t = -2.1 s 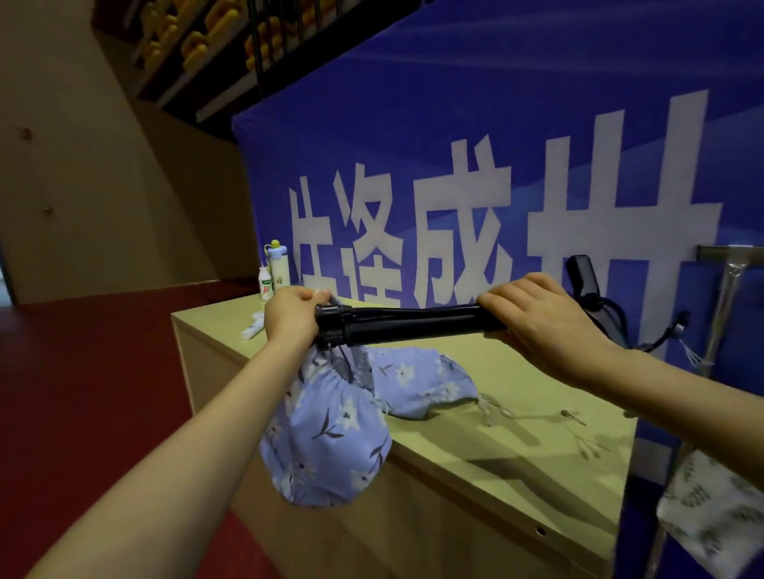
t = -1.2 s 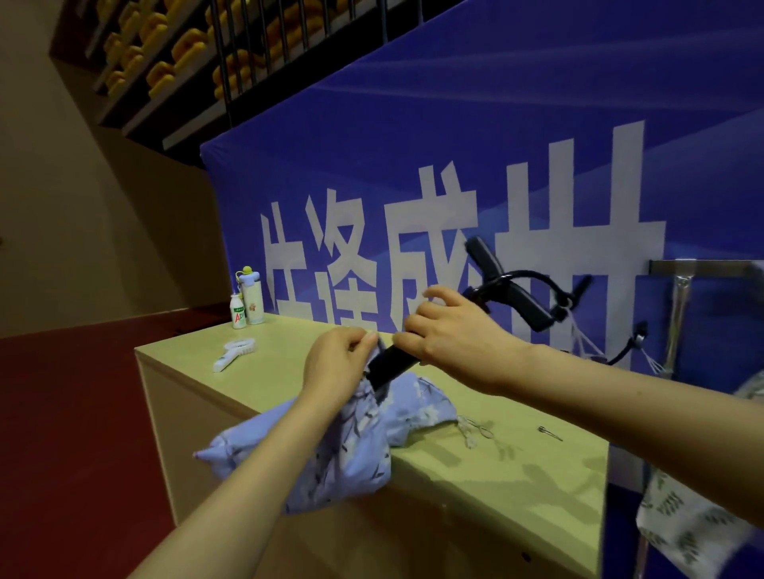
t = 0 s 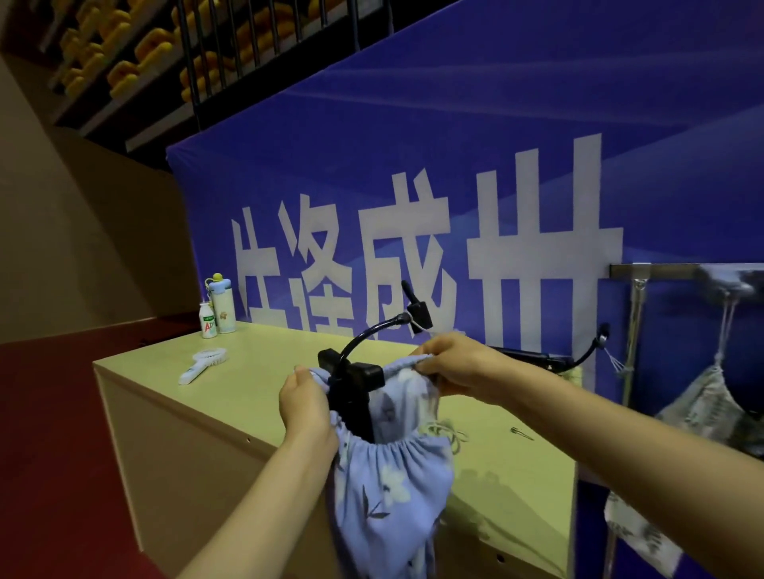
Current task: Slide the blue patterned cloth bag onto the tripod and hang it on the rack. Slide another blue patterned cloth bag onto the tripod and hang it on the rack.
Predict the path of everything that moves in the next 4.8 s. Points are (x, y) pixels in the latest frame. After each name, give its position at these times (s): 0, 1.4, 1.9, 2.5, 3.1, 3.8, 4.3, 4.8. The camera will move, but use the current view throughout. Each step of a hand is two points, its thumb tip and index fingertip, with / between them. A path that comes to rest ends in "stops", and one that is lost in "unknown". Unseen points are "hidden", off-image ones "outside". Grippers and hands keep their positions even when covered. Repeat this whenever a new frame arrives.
black hand pump (tripod-like): (353, 394) outside outside outside outside outside hidden hidden
blue floral drawstring bag: (389, 489) outside outside outside outside outside hidden hidden
blue floral drawstring bag: (383, 410) (383, 410) (383, 410) (383, 410) (383, 410) (383, 410) (383, 410) (351, 409)
left hand: (304, 372)/(328, 384) (695, 339)/(690, 352) outside outside outside (763, 344)/outside (424, 413)/(419, 430) (400, 432)/(386, 427)
right hand: (418, 368)/(409, 377) outside outside outside outside outside (523, 433)/(525, 412) (514, 426)/(509, 421)

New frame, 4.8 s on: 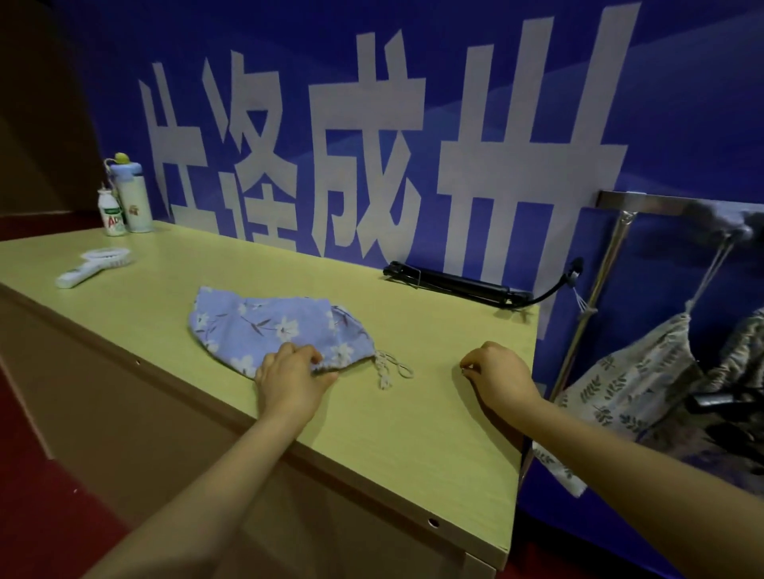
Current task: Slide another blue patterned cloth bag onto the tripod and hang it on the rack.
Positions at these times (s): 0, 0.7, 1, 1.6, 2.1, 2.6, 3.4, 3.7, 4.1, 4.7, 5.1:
black hand pump (tripod-like): (463, 286) (463, 286) (463, 286) (463, 286) (463, 286) (451, 292) (443, 290) (389, 255) (342, 250) (340, 250) (336, 256)
blue floral drawstring bag: (281, 332) (281, 332) (276, 327) (185, 402) (302, 406) (363, 353) (322, 353) (251, 376) (154, 383) (146, 391) (162, 388)
small metal inflation needle: (461, 365) (453, 360) (394, 335) hidden hidden hidden hidden hidden hidden hidden hidden
left hand: (333, 365)/(317, 357) (314, 342)/(309, 349) (307, 317)/(301, 335) (75, 211)/(106, 240) (282, 242)/(285, 279) (371, 239)/(371, 260) (321, 244)/(322, 266) (214, 233)/(223, 251) (130, 199)/(147, 220) (116, 171)/(125, 197) (187, 186)/(186, 213)
right hand: (466, 364)/(460, 359) (457, 354)/(452, 346) (399, 333)/(390, 334) (122, 357)/(116, 350) (375, 268)/(361, 283) (453, 274)/(461, 266) (444, 282)/(455, 277) (402, 259)/(406, 241) (359, 263)/(360, 229) (366, 269)/(362, 228) (364, 273)/(352, 232)

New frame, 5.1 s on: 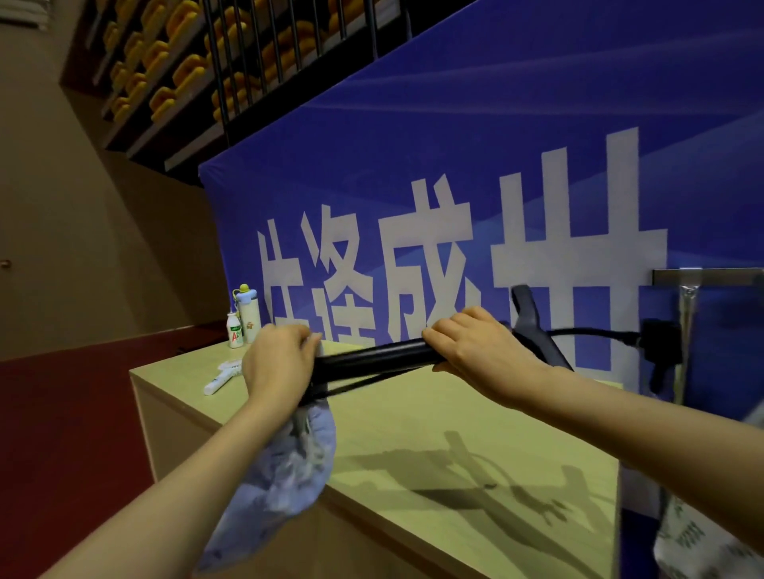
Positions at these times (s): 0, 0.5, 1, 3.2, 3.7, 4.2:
black hand pump (tripod-like): (412, 355) (380, 356) (374, 344) outside outside outside
blue floral drawstring bag: (281, 478) (370, 485) (397, 482) outside outside outside
left hand: (313, 325)/(311, 341) (352, 334)/(366, 347) (341, 350)/(358, 361) unknown
right hand: (435, 373)/(423, 342) (378, 352)/(365, 335) (405, 412)/(408, 407) outside outside outside

